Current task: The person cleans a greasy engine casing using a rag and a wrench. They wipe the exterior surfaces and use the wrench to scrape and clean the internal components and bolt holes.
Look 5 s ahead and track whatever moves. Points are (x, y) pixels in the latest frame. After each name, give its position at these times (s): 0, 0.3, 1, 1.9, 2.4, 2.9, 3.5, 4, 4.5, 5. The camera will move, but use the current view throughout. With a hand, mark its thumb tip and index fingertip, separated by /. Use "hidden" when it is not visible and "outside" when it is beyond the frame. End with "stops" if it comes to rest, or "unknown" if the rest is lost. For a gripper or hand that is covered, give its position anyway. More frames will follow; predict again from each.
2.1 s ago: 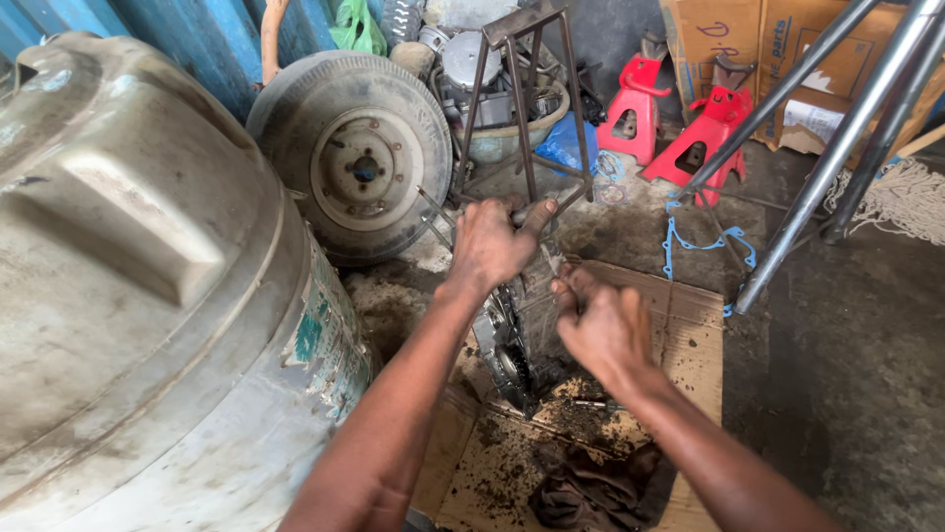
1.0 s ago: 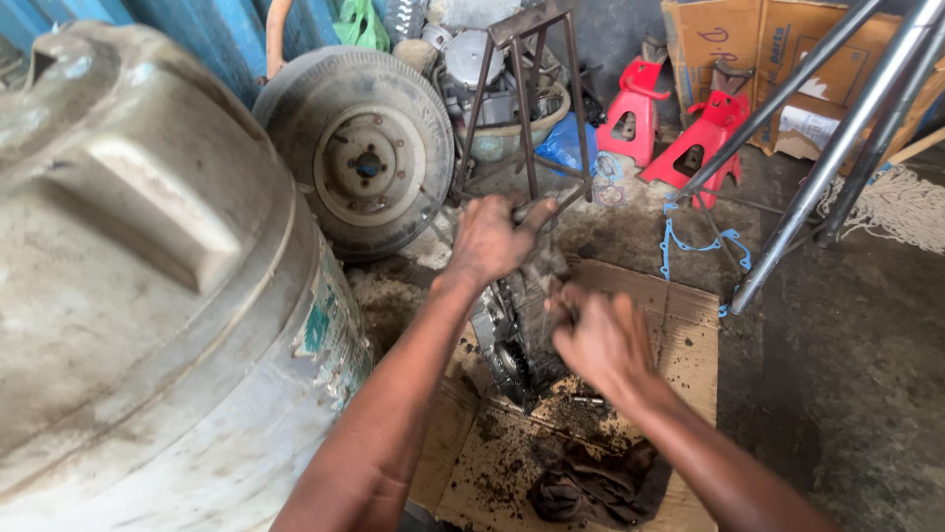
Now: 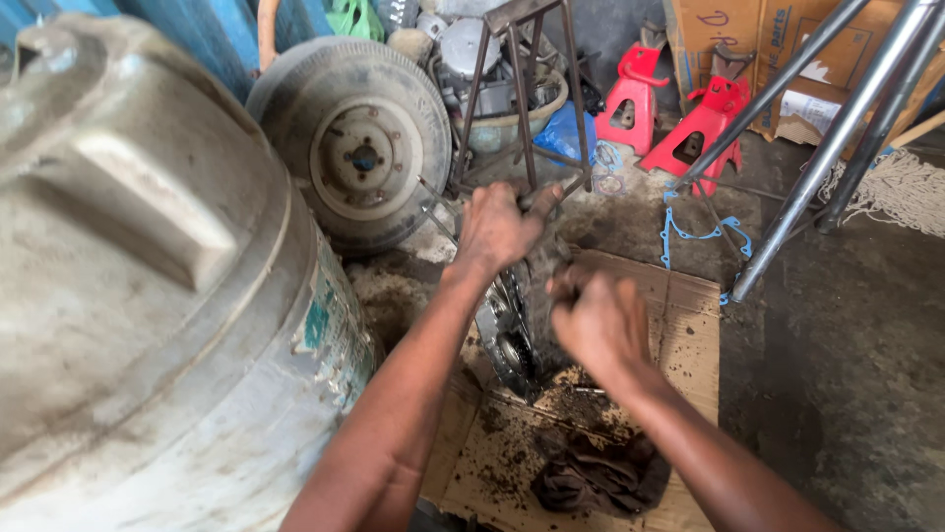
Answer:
flat metal scraper blade: (558, 281) (560, 293) (568, 301) (535, 271) (547, 276) (555, 273) (564, 249) (560, 252) (559, 239) (585, 234)
left hand: (561, 191)/(527, 221) (562, 190)/(527, 183) (574, 194)/(535, 198) (547, 169)/(564, 214) (558, 150)/(569, 210) (543, 155)/(548, 168) (525, 152)/(551, 182) (522, 153)/(534, 175) (516, 152)/(540, 175) (532, 171)/(540, 193)
right hand: (566, 289)/(563, 293) (561, 305)/(568, 303) (577, 317)/(571, 302) (558, 293)/(548, 289) (540, 282)/(531, 285) (562, 294)/(548, 293) (569, 268)/(559, 264) (561, 276)/(553, 277) (558, 248)/(552, 256) (588, 238)/(578, 240)

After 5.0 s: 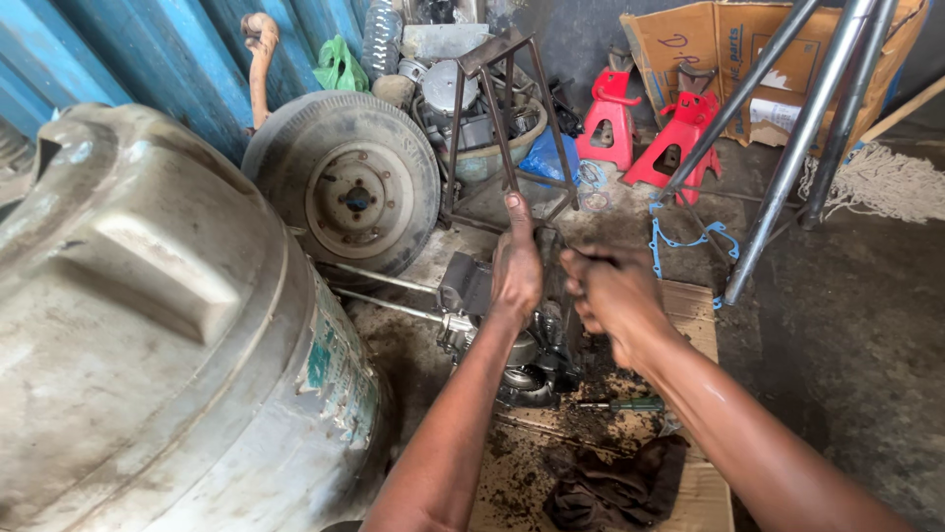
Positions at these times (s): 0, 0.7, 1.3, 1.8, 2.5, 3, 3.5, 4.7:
greasy metal engine casing: (517, 332) (523, 327) (541, 318) (541, 318) (538, 316) (536, 314) (534, 332) (544, 339)
flat metal scraper blade: (565, 254) (595, 267) (657, 278) hidden hidden (657, 264) (646, 257) (622, 205)
left hand: (509, 197)/(522, 215) (582, 269)/(556, 224) (635, 291)/(622, 245) (632, 271)/(609, 243) (634, 276)/(623, 256) (635, 301)/(614, 251) (546, 298)/(566, 256) (568, 309)/(576, 259)
right hand: (568, 258)/(560, 261) (598, 290)/(603, 269) (693, 308)/(700, 308) (652, 278)/(653, 279) (655, 282)/(652, 275) (655, 283)/(667, 248) (679, 263)/(680, 234) (702, 127)/(645, 188)

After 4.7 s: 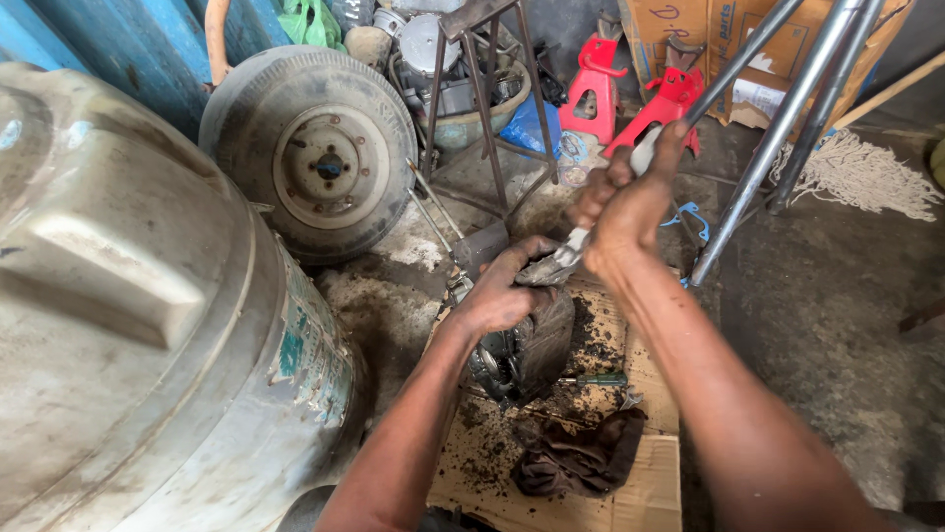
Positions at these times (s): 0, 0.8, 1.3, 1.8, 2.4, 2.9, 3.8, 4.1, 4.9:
flat metal scraper blade: (605, 204) (605, 203) (629, 191) (607, 195) (616, 195) (589, 215) (565, 230) (587, 204) (566, 222)
left hand: (548, 304)/(558, 254) (555, 301)/(560, 253) (560, 298)/(567, 248) (552, 295)/(558, 243) (553, 299)/(558, 252) (557, 299)/(562, 251) (563, 292)/(541, 231) (558, 297)/(556, 251) (564, 297)/(563, 239)
right hand: (688, 128)/(628, 188) (690, 131)/(624, 179) (758, 120)/(671, 165) (714, 125)/(639, 166) (727, 122)/(656, 171) (683, 122)/(630, 170) (635, 127)/(590, 179) (703, 110)/(640, 161) (635, 120)/(595, 167)

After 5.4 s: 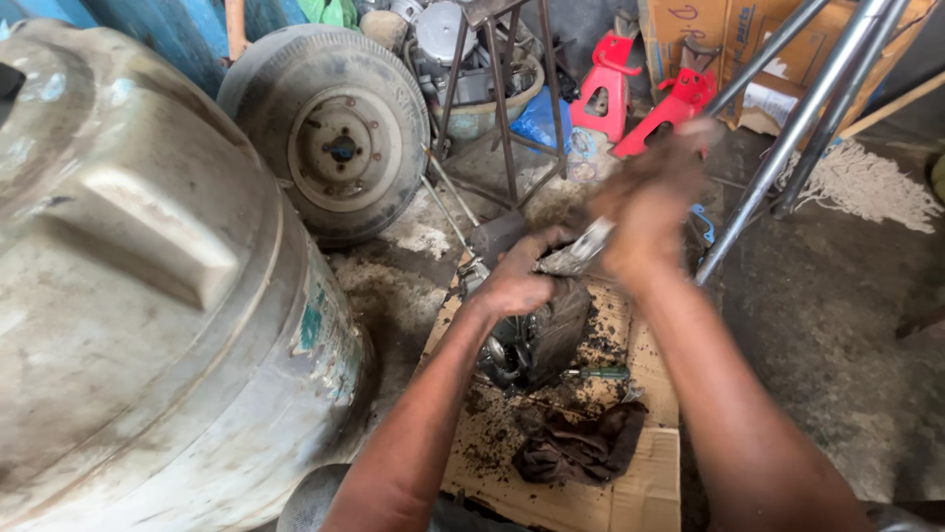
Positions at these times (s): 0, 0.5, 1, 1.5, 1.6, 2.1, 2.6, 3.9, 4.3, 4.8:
greasy metal engine casing: (534, 319) (533, 322) (522, 310) (528, 299) (513, 289) (485, 276) (457, 282) (468, 294) (475, 292) (477, 298)
dark brown rag: (580, 445) (580, 445) (580, 445) (580, 445) (580, 445) (580, 445) (501, 450) (552, 378) (560, 261) (556, 289)
flat metal scraper blade: (613, 219) (616, 215) (663, 331) (682, 334) (680, 334) (614, 403) (625, 373) stops
left hand: (571, 292)/(579, 245) (556, 294)/(570, 251) (574, 296)/(566, 225) (570, 260)/(560, 198) (532, 241)/(543, 188) (470, 230)/(486, 185) (429, 245)/(441, 193) (441, 277)/(456, 221) (452, 284)/(471, 227) (456, 291)/(480, 233)
right hand: (714, 129)/(660, 176) (745, 141)/(674, 174) (671, 272)/(636, 293) (646, 329)/(641, 331) (639, 328)/(640, 332) (581, 439)/(578, 400) (523, 467)/(496, 435) (527, 397)/(524, 370) (570, 299)/(571, 286) (553, 330)/(556, 309)

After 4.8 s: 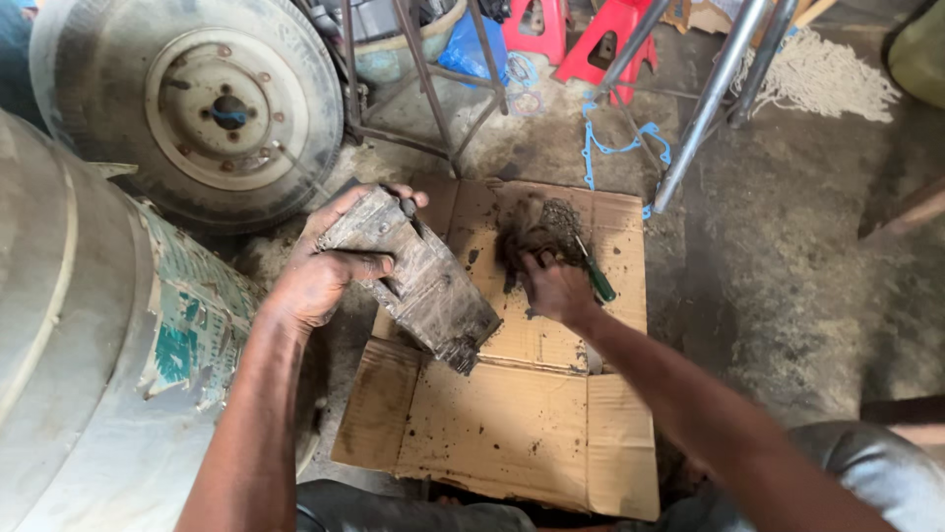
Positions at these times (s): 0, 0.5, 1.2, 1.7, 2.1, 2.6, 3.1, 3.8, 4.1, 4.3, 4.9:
greasy metal engine casing: (418, 281) (434, 271) (443, 269) (452, 270) (436, 268) (436, 270) (422, 261) (399, 261) (392, 259) (390, 257) (398, 257)
dark brown rag: (521, 248) (543, 251) (519, 297) (503, 351) (464, 296) (482, 308) (483, 313) (549, 323) (484, 331) (506, 319) (507, 289)
left hand: (390, 277)/(408, 199) (412, 251)/(432, 169) (440, 158)/(442, 142) (439, 159)/(448, 147) (426, 154)/(439, 145) (407, 158)/(438, 157) (382, 149)/(415, 154) (286, 154)/(322, 149) (281, 152)/(324, 152) (279, 149)/(320, 153) (308, 138)/(344, 140)
right hand: (528, 292)/(528, 269) (562, 267)/(568, 253) (510, 313)/(513, 288) (525, 384)/(497, 369) (491, 337)/(452, 313) (497, 323)/(466, 309) (491, 343)/(466, 335) (542, 326)/(542, 280) (515, 370)/(492, 349) (531, 332)/(513, 307) (529, 268)/(520, 256)

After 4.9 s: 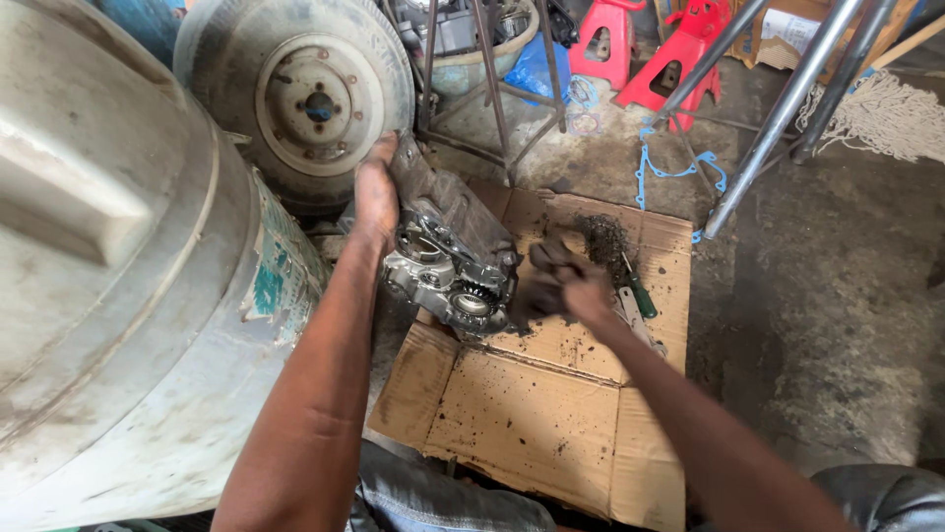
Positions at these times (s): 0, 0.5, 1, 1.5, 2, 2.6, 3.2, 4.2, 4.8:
greasy metal engine casing: (447, 247) (445, 241) (454, 246) (478, 257) (478, 256) (502, 260) (546, 290) (561, 284) (539, 326)
dark brown rag: (540, 288) (534, 281) (546, 295) (565, 285) (558, 304) (595, 339) (642, 348) (649, 317) (649, 300)
left hand: (385, 136)/(414, 140) (378, 139)/(406, 139) (405, 138)/(425, 138) (463, 134)/(453, 138) (458, 141)/(471, 143) (525, 146)/(512, 145) (719, 291)/(651, 235) (481, 156)/(489, 193) (469, 219)/(478, 236)
right hand: (563, 272)/(555, 261) (553, 263)/(538, 274) (536, 288)/(531, 269) (569, 256)/(567, 247) (569, 351)/(547, 333) (607, 375)/(574, 359) (682, 272)/(647, 271) (614, 330)/(629, 281) (655, 261)/(661, 244)

